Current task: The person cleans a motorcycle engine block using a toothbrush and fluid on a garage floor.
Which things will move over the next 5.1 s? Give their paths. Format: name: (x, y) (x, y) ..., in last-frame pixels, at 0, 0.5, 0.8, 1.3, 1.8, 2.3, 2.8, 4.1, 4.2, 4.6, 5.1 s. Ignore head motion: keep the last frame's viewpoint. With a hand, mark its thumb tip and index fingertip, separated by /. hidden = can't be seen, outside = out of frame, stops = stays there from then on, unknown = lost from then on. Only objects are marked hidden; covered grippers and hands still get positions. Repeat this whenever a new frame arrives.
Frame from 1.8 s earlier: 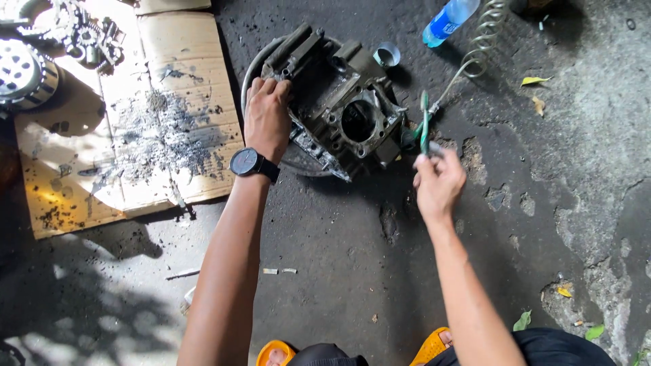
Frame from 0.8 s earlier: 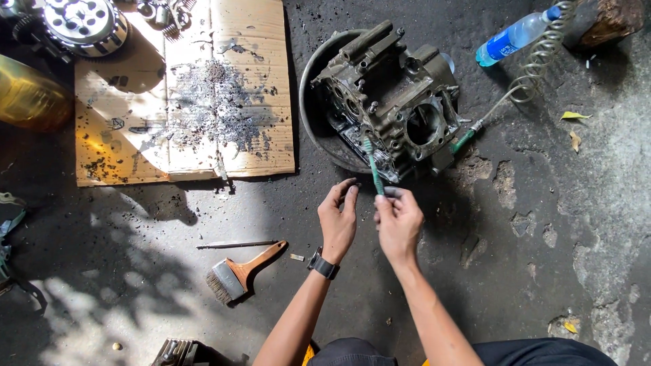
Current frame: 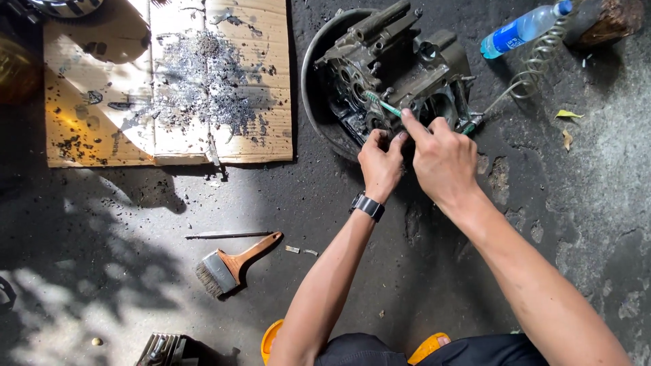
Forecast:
green toothbrush: (396, 112) (401, 117) (403, 115) (404, 140) (389, 102) (399, 85) (385, 71) (400, 97) (395, 85) (377, 65) (398, 77)
grey metal engine block: (395, 83) (395, 81) (400, 80) (400, 86) (397, 82) (402, 71) (399, 67) (406, 69) (405, 67) (407, 65) (402, 68)
left hand: (402, 132)/(390, 138) (401, 132)/(391, 138) (402, 133)/(392, 139) (397, 135)/(391, 137) (399, 136)/(393, 136) (413, 131)/(408, 131) (412, 135)/(408, 132) (412, 134)/(405, 135) (413, 137)/(406, 131) (412, 142)/(408, 125) (413, 136)/(411, 133)
right hand: (425, 136)/(409, 113) (441, 140)/(419, 117) (442, 140)/(419, 120) (410, 152)/(407, 138) (400, 124)/(397, 105) (413, 103)/(404, 96) (399, 89)/(394, 79) (416, 123)/(412, 110) (410, 118)/(408, 106) (392, 81)/(386, 79) (407, 99)/(403, 90)

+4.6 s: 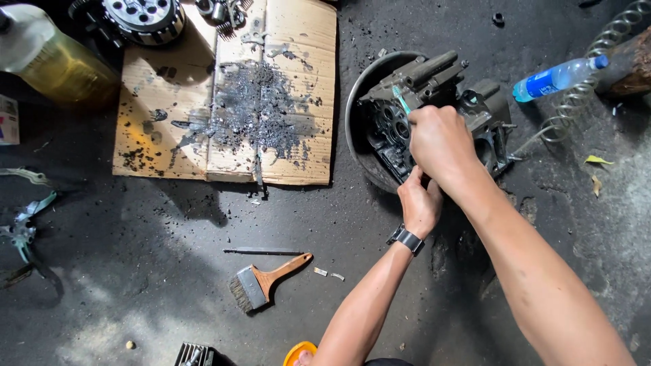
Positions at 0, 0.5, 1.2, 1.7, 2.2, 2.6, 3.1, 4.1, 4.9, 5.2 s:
green toothbrush: (406, 108) (425, 119) (419, 105) (429, 135) (417, 117) (418, 134) (409, 120) (421, 168) (418, 150) (488, 158)
grey metal engine block: (435, 110) (431, 112) (433, 108) (434, 114) (431, 115) (428, 116) (425, 118) (412, 120) stops
left hand: (434, 178)/(431, 162) (435, 172)/(433, 169) (442, 175)/(436, 174) (436, 171)/(433, 170) (429, 178)/(430, 167) (426, 172)/(424, 170) (419, 168)/(423, 173) (401, 164)/(396, 163) stops
right hand: (419, 123)/(413, 120) (433, 140)/(429, 131) (435, 128)/(430, 128) (445, 162)/(439, 155) (433, 140)/(426, 130) (428, 164)/(429, 148) (424, 154)/(423, 138) (423, 184)/(421, 174) (428, 178)/(427, 158) (498, 176)/(497, 159)

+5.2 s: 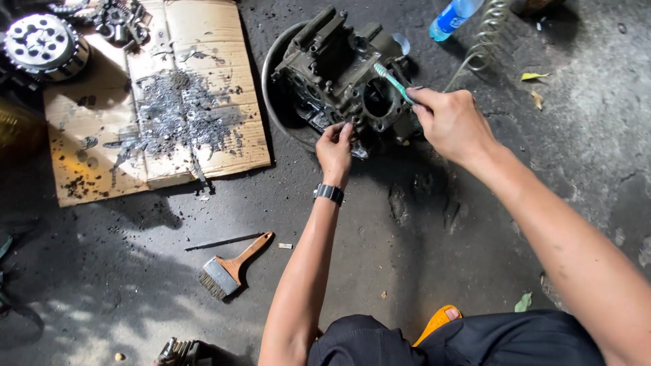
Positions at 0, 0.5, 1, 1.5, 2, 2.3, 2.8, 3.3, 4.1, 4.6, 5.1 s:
green toothbrush: (401, 88) (431, 108) (426, 101) (385, 68) (387, 60) (407, 125) (356, 154) (358, 157) (373, 157) (361, 155) (351, 155)
grey metal engine block: (344, 81) (345, 89) (329, 99) (340, 94) (333, 83) (335, 84) (328, 84) (333, 82) (335, 83) (331, 83) (325, 83)
left hand: (348, 124)/(349, 123) (322, 148)/(326, 147) (293, 117)/(278, 68) (307, 108)/(309, 93) (296, 102)/(296, 91) (296, 90)/(296, 78) (266, 89)/(287, 69) (270, 91)/(291, 68) (275, 87)/(291, 77) (272, 88)/(289, 71) (269, 90)/(282, 73)
right hand: (415, 103)/(410, 86) (446, 128)/(442, 111) (433, 112)/(436, 108) (394, 70)/(392, 75) (394, 65)/(395, 65) (415, 145)/(416, 138) (364, 166)/(361, 168) (372, 171)/(370, 174) (383, 163)/(380, 164) (372, 163)/(371, 168) (360, 169)/(359, 175)

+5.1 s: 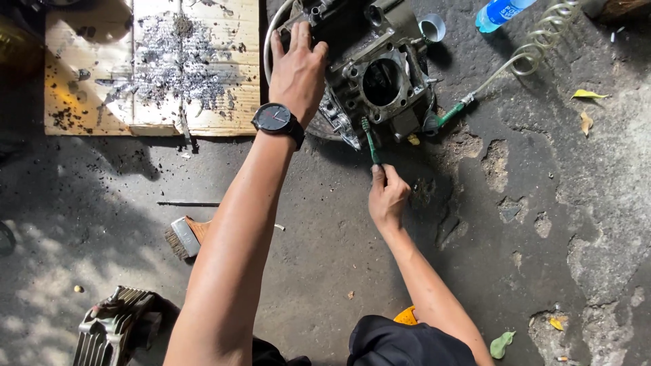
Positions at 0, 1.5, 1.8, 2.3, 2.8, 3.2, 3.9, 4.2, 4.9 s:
green toothbrush: (372, 148) (373, 143) (373, 155) (394, 111) (398, 110) (404, 118) (400, 117) (393, 138) (361, 117)
left hand: (297, 56)/(317, 41) (305, 62)/(325, 39) (303, 57)/(325, 36) (302, 58)/(318, 44) (299, 58)/(324, 38) (304, 62)/(325, 41) (314, 58)/(327, 47) stops
right hand: (377, 167)/(376, 173) (378, 167)/(372, 175) (376, 174)/(374, 183) (424, 114)/(410, 114) (444, 111)/(420, 111) (439, 126)/(421, 117) (430, 131)/(413, 113) (405, 157)/(401, 142) (378, 159)/(371, 126)

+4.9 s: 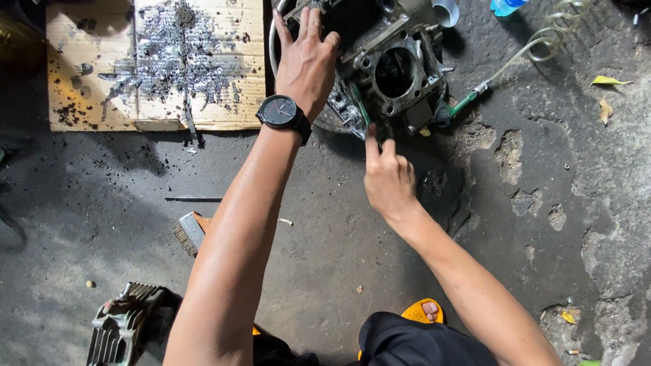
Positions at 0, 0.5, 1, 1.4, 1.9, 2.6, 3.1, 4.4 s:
green toothbrush: (363, 112) (366, 120) (361, 106) (390, 139) (379, 127) (378, 151) (423, 119) (399, 145)
left hand: (311, 51)/(329, 31) (304, 45)/(333, 29) (305, 45)/(333, 29) (299, 46)/(332, 27) (301, 50)/(333, 26) (304, 59)/(326, 39) (299, 62)/(330, 37) (315, 40)/(322, 37)
right hand: (381, 156)/(374, 122) (379, 169)/(377, 131) (377, 156)/(374, 125) (395, 171)/(393, 148) (384, 161)/(383, 143) (381, 172)/(384, 152) (425, 146)/(421, 138) (410, 159)/(408, 149)

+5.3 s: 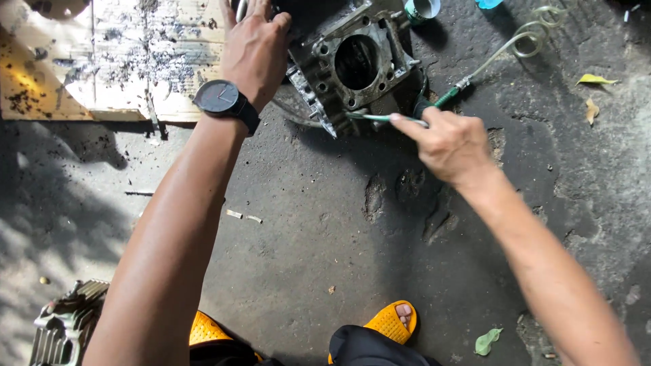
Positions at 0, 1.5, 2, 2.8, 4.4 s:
green toothbrush: (382, 118) (407, 96) (391, 105) (359, 136) (400, 119)
grey metal engine block: (336, 47) (342, 32) (342, 39) (342, 42) (356, 52)
left hand: (273, 26)/(289, 18) (281, 37)/(294, 18) (282, 35)/(293, 24) (284, 33)/(291, 23) (297, 27)/(305, 29)
right hand: (414, 117)/(395, 117) (438, 79)/(435, 85) (426, 87)/(418, 101) (356, 156)/(347, 166) (426, 148)/(414, 116)

